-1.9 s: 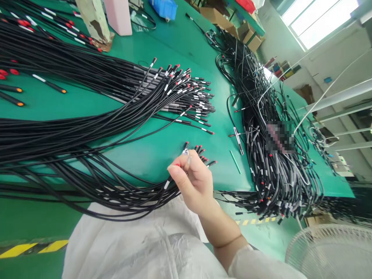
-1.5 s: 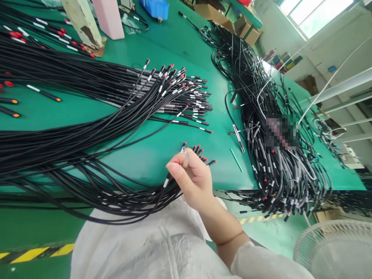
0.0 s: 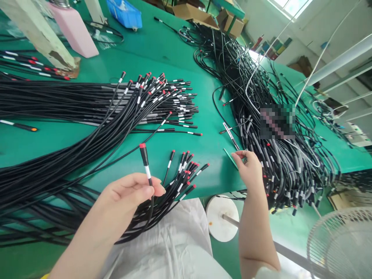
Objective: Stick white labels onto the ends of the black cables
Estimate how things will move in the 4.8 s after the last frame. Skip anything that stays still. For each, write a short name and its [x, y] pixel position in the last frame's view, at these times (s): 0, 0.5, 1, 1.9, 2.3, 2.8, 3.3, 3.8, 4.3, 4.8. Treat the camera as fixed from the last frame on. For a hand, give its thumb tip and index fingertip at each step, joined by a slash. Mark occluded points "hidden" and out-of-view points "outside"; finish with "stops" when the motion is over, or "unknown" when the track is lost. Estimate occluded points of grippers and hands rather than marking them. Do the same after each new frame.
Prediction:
black cable with red tip and white label: [148, 171] [152, 178] [145, 179] [152, 182] [153, 184] [152, 184] [155, 184] [157, 183] [155, 182] [140, 173]
green swab with white tip: [231, 159] [211, 160] [161, 179] [167, 180] [169, 182] [169, 182] [170, 184] [184, 176] [167, 189] [167, 176]
small metal clippers: [244, 160] [220, 159] [176, 175] [180, 176] [184, 180] [183, 182] [182, 185] [201, 178] [184, 186] [183, 172]
left hand: [158, 186]/[157, 183] [156, 196]/[156, 177] [147, 198]/[148, 178] [154, 199]/[156, 179] [155, 202]/[156, 179] [155, 203]/[156, 181] [159, 200]/[159, 179] [156, 203]/[160, 181] [157, 200]/[158, 180] [142, 190]/[145, 171]
right hand: [233, 151]/[236, 156] [213, 161]/[207, 163] [166, 182]/[155, 186] [173, 184]/[160, 183] [174, 184]/[164, 183] [176, 186]/[164, 184] [179, 186]/[166, 185] [185, 179]/[177, 177] [175, 187]/[167, 187] [167, 174]/[167, 187]

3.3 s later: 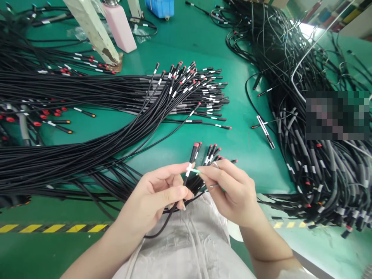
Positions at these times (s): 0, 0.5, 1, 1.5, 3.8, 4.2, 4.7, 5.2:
black cable with red tip and white label: [189, 170] [191, 169] [189, 168] [175, 158] [139, 134] [139, 132] [142, 133] [145, 135]
green swab with white tip: [201, 173] [218, 166] [199, 176] [198, 162] [120, 20] [152, 118] [146, 127] [147, 126]
small metal clippers: [213, 175] [236, 171] [216, 177] [216, 163] [143, 22] [175, 123] [169, 130] [169, 131]
left hand: [192, 186]/[193, 166] [191, 188]/[193, 168] [191, 185]/[192, 166] [177, 173]/[179, 157] [137, 138]/[145, 133] [139, 138]/[144, 130] [142, 140]/[146, 130] [143, 142]/[147, 131]
right hand: [209, 176]/[197, 173] [216, 170]/[210, 167] [206, 176]/[199, 175] [200, 163]/[199, 174] [130, 24]/[131, 32] [167, 124]/[162, 124] [162, 134]/[155, 134] [163, 135]/[153, 136]

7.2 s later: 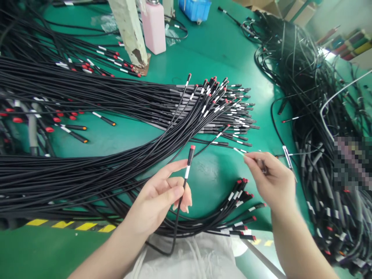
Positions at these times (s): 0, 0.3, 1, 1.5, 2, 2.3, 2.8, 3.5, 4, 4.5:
black cable with red tip and white label: [187, 172] [201, 189] [230, 216] [232, 220] [229, 216] [229, 216] [232, 220] [234, 222] [237, 222] [230, 220]
green swab with white tip: [244, 156] [277, 161] [286, 174] stops
small metal clippers: [263, 167] [290, 170] [264, 217] [256, 219] [266, 216] [257, 219] [259, 223] [263, 218] [244, 230] [236, 224]
left hand: [185, 183]/[190, 162] [202, 208]/[205, 176] [233, 239]/[231, 201] [235, 241]/[234, 206] [228, 234]/[230, 201] [226, 233]/[231, 203] [229, 239]/[236, 208] [231, 238]/[236, 207] [242, 243]/[218, 231] [249, 250]/[209, 229]
right hand: [246, 159]/[243, 159] [279, 161]/[276, 162] [251, 230]/[298, 222] [246, 230]/[288, 229] [259, 225]/[293, 224] [246, 223]/[280, 225] [253, 231]/[286, 233] [263, 223]/[286, 217] [242, 226]/[223, 228] [234, 225]/[223, 225]

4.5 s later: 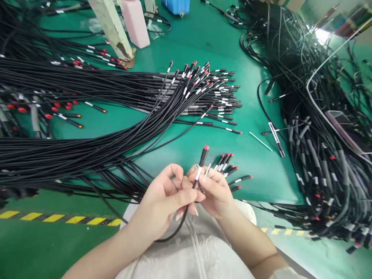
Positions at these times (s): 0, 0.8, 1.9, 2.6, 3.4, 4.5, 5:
black cable with red tip and white label: [198, 174] [200, 179] [209, 178] [204, 190] [204, 189] [222, 194] [224, 197]
small metal clippers: [204, 178] [206, 183] [215, 175] [213, 174] [216, 166] [233, 176] [236, 175]
left hand: [207, 189]/[181, 184] [205, 194]/[191, 194] [207, 197]/[200, 211] [210, 189]/[217, 198] [211, 195]/[211, 208] [228, 195]/[228, 207] [233, 203]/[231, 217]
right hand: [201, 177]/[194, 181] [199, 185]/[192, 191] [211, 181]/[210, 194] [210, 163]/[201, 176] [204, 173]/[212, 180] [230, 170]/[215, 184] [226, 184]/[228, 189]

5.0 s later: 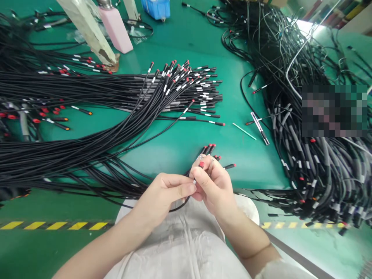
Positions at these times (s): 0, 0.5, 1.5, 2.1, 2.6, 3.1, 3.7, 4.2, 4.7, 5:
black cable with red tip and white label: [195, 181] [191, 184] [189, 181] [190, 181] [191, 178] [189, 183] [192, 186] [193, 164] hidden hidden
small metal clippers: [205, 160] [197, 162] [198, 160] [198, 161] [204, 159] [197, 160] [197, 168] [209, 157] [217, 152] [217, 155]
left hand: [202, 185]/[203, 200] [199, 184]/[197, 198] [193, 184]/[193, 197] [193, 183]/[195, 194] [196, 181]/[197, 187] [194, 185]/[193, 195] [195, 191]/[200, 190] [180, 173]/[185, 167] [150, 117]/[142, 106] [150, 109]/[149, 108]
right hand: [192, 167]/[201, 174] [195, 166]/[192, 177] [189, 165]/[197, 175] [197, 168]/[187, 174] [193, 166]/[197, 175] [193, 162]/[189, 173] [200, 160]/[184, 167] [207, 155]/[200, 152] [207, 150]/[201, 148] [206, 149]/[199, 149]

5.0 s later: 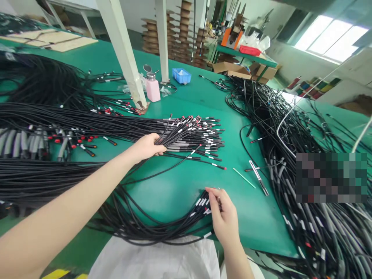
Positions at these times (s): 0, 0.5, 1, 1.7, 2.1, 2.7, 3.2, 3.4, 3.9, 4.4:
small metal clippers: [220, 201] [220, 197] [203, 204] [169, 219] [167, 211] [164, 198] [160, 200] [163, 200] [159, 202] [165, 196]
bunch of black cables with red tips: [163, 140] [150, 123] [189, 171] [128, 173] [130, 178] [137, 181] [135, 182] [138, 183] [140, 183] [142, 185]
left hand: [167, 149]/[166, 148] [163, 131]/[158, 135] [191, 187]/[189, 196] [149, 178]/[152, 185] [152, 192]/[153, 191] [156, 199]/[155, 199] [156, 201]/[155, 201] [157, 202]/[157, 201] [156, 203]/[154, 199] [159, 204]/[156, 203]
right hand: [210, 193]/[203, 191] [212, 193]/[206, 190] [187, 175]/[186, 187] [156, 217]/[158, 230] [161, 217]/[149, 216] [165, 208]/[171, 190] [162, 210]/[165, 198] [165, 207]/[164, 202] [161, 213]/[166, 201] [167, 198]/[173, 190]

